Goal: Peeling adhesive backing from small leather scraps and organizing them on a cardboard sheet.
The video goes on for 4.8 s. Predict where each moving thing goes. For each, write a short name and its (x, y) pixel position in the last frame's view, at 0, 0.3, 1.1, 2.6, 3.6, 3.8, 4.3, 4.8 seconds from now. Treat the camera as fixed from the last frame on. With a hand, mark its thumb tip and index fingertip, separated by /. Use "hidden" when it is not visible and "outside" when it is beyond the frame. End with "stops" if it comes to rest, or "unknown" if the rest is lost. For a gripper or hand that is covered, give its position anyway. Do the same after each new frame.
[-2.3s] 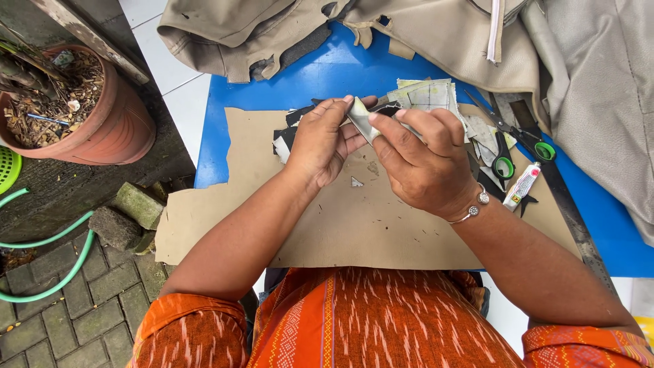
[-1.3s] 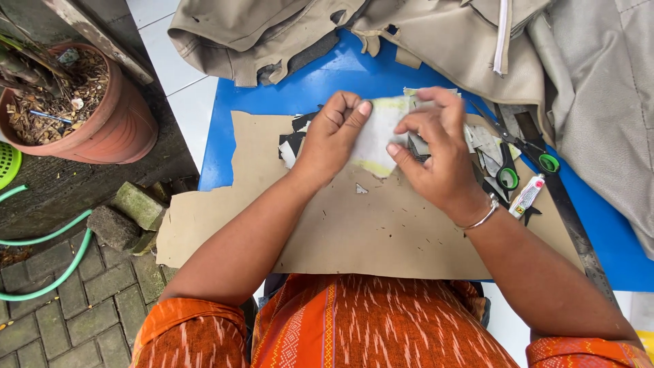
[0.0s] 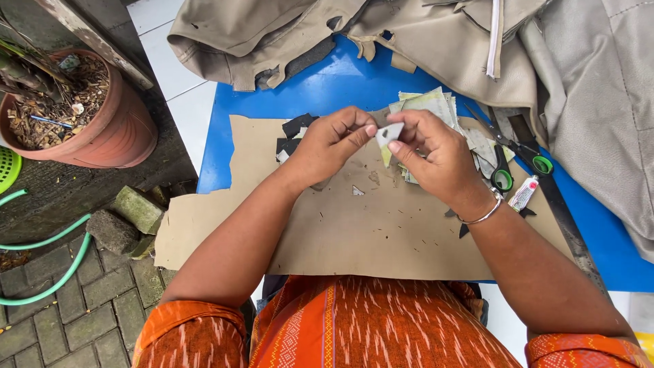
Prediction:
small triangular white scrap: (387, 139) (483, 94) (467, 110) stops
black leather scrap with white backing: (286, 149) (308, 159) (357, 160) (356, 132) (373, 120) (381, 115) (376, 111) (382, 116)
left hand: (371, 129)/(374, 132) (338, 169)/(328, 131) (363, 115)/(357, 105) (362, 86)/(368, 85) (360, 112)/(370, 113) (366, 112)/(378, 114) (383, 139)/(386, 107) (386, 149)/(387, 110)
right hand: (397, 142)/(395, 115) (489, 87)/(484, 81) (386, 161)/(383, 123) (369, 141)/(367, 116) (385, 126)/(385, 124) (404, 114)/(401, 122) (382, 132)/(377, 116) (382, 131)/(383, 128)

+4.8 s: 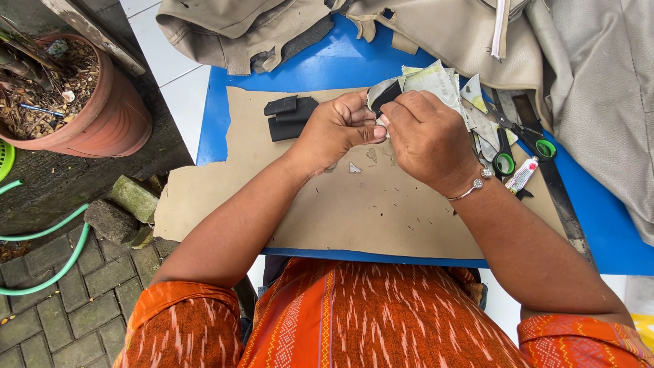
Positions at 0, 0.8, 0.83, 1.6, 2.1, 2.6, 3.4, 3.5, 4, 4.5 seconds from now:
black leather scrap with white backing: (384, 98) (459, 88) (446, 92) (439, 89) stops
taupe rectangular leather scrap: (331, 167) (331, 167) (331, 167) (371, 117) (377, 117) (377, 118) (394, 80) (392, 72) (387, 82) (391, 72)
left hand: (387, 133)/(387, 92) (346, 118)/(357, 84) (344, 126)/(354, 95) (362, 100)/(352, 91) (367, 95)/(370, 100) (375, 106)/(376, 105) (355, 90)/(356, 94) (348, 84)/(349, 88) (346, 80)/(345, 83) (337, 72)/(341, 76)
right hand: (383, 114)/(384, 111) (478, 51)/(480, 34) (470, 58)/(472, 39) (381, 119)/(386, 102) (390, 110)/(388, 84) (373, 126)/(388, 108) (422, 90)/(426, 83) (421, 89)/(425, 82) (403, 103)/(411, 74) (408, 114)/(402, 73)

